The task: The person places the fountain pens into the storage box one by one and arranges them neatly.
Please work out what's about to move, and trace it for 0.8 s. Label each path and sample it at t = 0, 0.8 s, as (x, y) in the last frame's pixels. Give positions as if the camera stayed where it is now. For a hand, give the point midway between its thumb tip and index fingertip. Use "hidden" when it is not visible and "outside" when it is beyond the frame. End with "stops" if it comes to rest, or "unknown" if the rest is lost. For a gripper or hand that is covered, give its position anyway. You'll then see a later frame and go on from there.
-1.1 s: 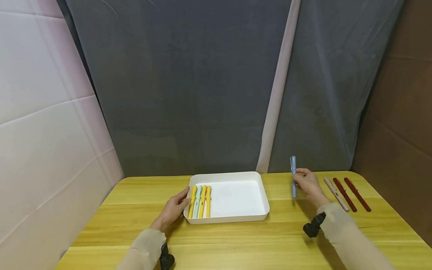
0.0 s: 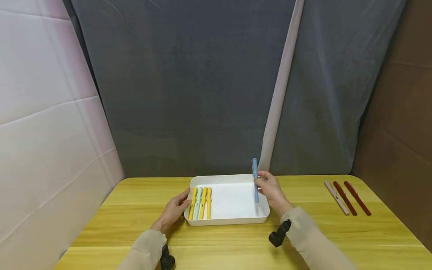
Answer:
blue fountain pen: (256, 181) (243, 187)
right hand: (246, 177) (232, 184)

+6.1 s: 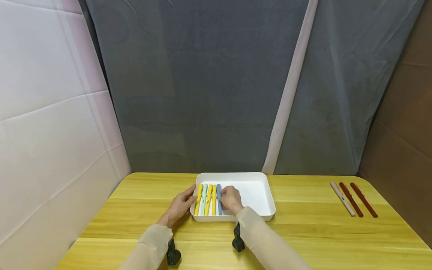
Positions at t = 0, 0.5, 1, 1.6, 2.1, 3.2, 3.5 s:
right hand: (212, 196) (212, 195) (212, 196) (212, 195) (215, 194) (225, 188) (230, 184)

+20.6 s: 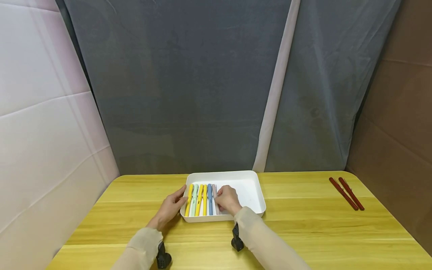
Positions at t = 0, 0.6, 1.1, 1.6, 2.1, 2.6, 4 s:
right hand: (208, 198) (207, 198) (207, 198) (206, 198) (206, 197) (207, 195) (226, 180)

